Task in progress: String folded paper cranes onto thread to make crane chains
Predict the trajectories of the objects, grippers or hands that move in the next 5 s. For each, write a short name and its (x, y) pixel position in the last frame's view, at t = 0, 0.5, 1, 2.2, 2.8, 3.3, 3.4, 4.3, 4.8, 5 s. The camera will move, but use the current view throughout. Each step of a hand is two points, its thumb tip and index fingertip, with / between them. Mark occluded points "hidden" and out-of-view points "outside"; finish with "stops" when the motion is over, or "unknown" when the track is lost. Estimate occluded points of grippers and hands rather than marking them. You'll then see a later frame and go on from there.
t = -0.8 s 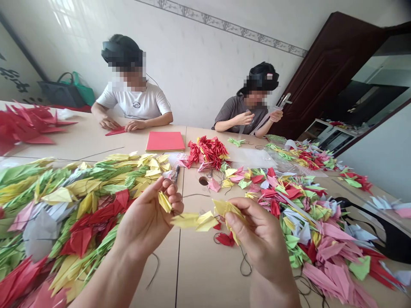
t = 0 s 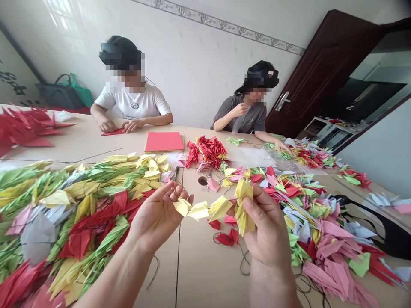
yellow paper crane chain: (220, 208) (209, 211) (202, 245) (198, 248) (200, 252) (196, 251) (196, 252) (194, 250) (198, 254) (199, 254)
left hand: (173, 185)/(173, 184) (152, 189)/(153, 193) (172, 235)/(166, 229) (189, 254)/(193, 253) (190, 258)/(194, 261) (187, 251)/(192, 250) (188, 250)/(192, 248) (189, 248)/(189, 250) (188, 251)/(191, 255) (190, 252)/(192, 256)
right hand: (245, 197)/(241, 191) (223, 215)/(220, 212) (207, 240)/(205, 239) (208, 246)/(208, 241) (209, 246)/(209, 241) (205, 254)/(202, 252) (205, 254)/(201, 253) (203, 254)/(197, 255) (200, 259)/(194, 245) (198, 260)/(192, 243)

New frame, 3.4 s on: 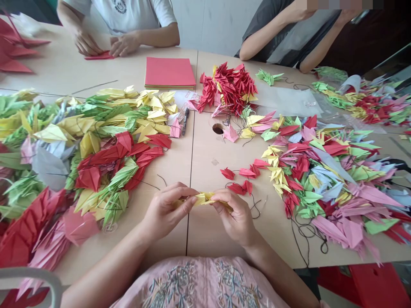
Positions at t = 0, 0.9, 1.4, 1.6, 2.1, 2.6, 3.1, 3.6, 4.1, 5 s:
left hand: (195, 198)/(200, 196) (197, 195)/(197, 197) (196, 197)/(199, 201) (198, 199)/(200, 202) (200, 200)/(199, 202) (199, 202)/(198, 187) (193, 188)/(194, 190) (195, 191)/(195, 194) (196, 194)/(193, 196) (195, 193)/(195, 181)
right hand: (214, 202)/(210, 202) (212, 202)/(205, 202) (208, 204)/(202, 193) (206, 206)/(200, 191) (203, 209)/(197, 196) (214, 195)/(209, 190) (213, 199)/(210, 195) (212, 201)/(209, 199) (212, 200)/(207, 198) (215, 195)/(212, 191)

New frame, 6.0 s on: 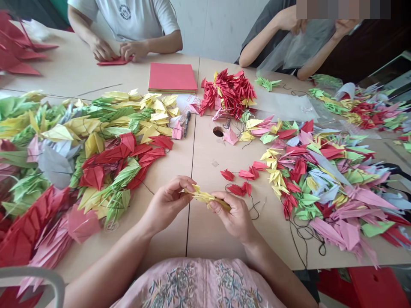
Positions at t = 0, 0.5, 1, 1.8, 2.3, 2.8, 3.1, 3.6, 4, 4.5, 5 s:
yellow paper crane chain: (205, 197) (202, 198) (203, 194) (206, 199) (208, 199) (211, 199) (212, 200) (226, 187) (180, 188) (183, 191) (188, 203)
left hand: (195, 195)/(194, 193) (195, 195)/(201, 193) (193, 193)/(196, 193) (197, 197)/(200, 197) (201, 198)/(199, 192) (191, 188)/(186, 185) (180, 180)/(173, 174) (191, 190)/(189, 186) (167, 184)/(200, 181) (171, 186)/(193, 170) (175, 188)/(194, 181)
right hand: (210, 202)/(207, 199) (209, 205)/(201, 195) (212, 201)/(206, 197) (207, 203)/(206, 189) (209, 201)/(206, 200) (212, 194)/(209, 196) (211, 192)/(209, 194) (224, 172)/(220, 179) (183, 190)/(184, 190) (185, 200)/(182, 196) (189, 202)/(184, 198)

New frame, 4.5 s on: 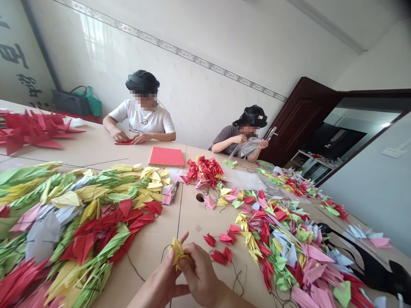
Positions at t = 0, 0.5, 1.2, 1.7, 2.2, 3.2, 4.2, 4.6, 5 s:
yellow paper crane chain: (178, 252) (181, 265) (174, 273) (173, 265) (174, 260) (192, 281) (208, 254) (224, 177) (211, 162)
left hand: (171, 245)/(185, 232) (173, 248)/(186, 243) (172, 254)/(184, 249) (170, 256)/(182, 248) (173, 249)/(183, 251) outside/(213, 296) (171, 255)/(180, 231) (174, 240)/(177, 232) unknown
right hand: (180, 260)/(176, 259) (185, 259)/(178, 261) (176, 262)/(166, 270) (178, 262)/(170, 262) (176, 272)/(185, 243) (196, 258)/(182, 278) (216, 231)/(201, 230) (228, 168)/(220, 167) (207, 152)/(209, 151)

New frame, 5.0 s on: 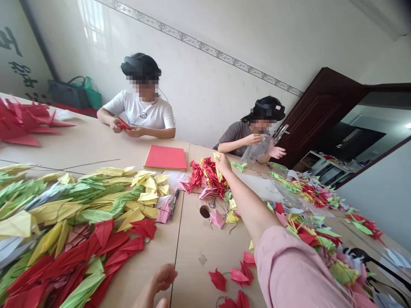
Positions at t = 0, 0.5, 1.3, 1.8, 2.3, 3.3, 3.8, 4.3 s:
red paper crane chain: (229, 296) (229, 296) (229, 296) (229, 296) (209, 304) (198, 307) outside (195, 300)
right hand: (215, 154)/(216, 153) (208, 169)/(206, 160) outside outside outside outside outside outside

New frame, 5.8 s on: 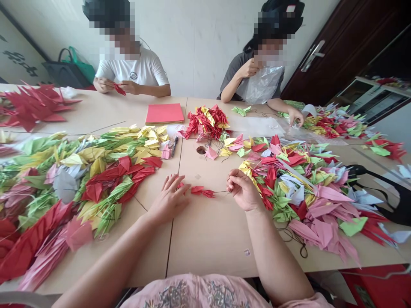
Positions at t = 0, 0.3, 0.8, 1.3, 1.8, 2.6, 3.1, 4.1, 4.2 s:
red paper crane chain: (195, 190) (197, 192) (197, 192) (195, 189) (196, 192) (195, 192) (194, 195) (184, 187) (183, 187)
left hand: (188, 198)/(191, 188) (197, 202)/(200, 191) (208, 196)/(210, 196) (201, 191)/(200, 193) (201, 190)/(200, 196) (199, 192)/(197, 194) (191, 197)/(195, 194) (179, 182)/(178, 175) (181, 183)/(180, 176)
right hand: (229, 178)/(231, 175) (229, 178)/(230, 176) (229, 178)/(230, 176) (236, 173)/(235, 172) (210, 192)/(209, 194) (217, 211)/(220, 212) (205, 198)/(200, 195) (190, 204)/(187, 195) (190, 203)/(187, 195)

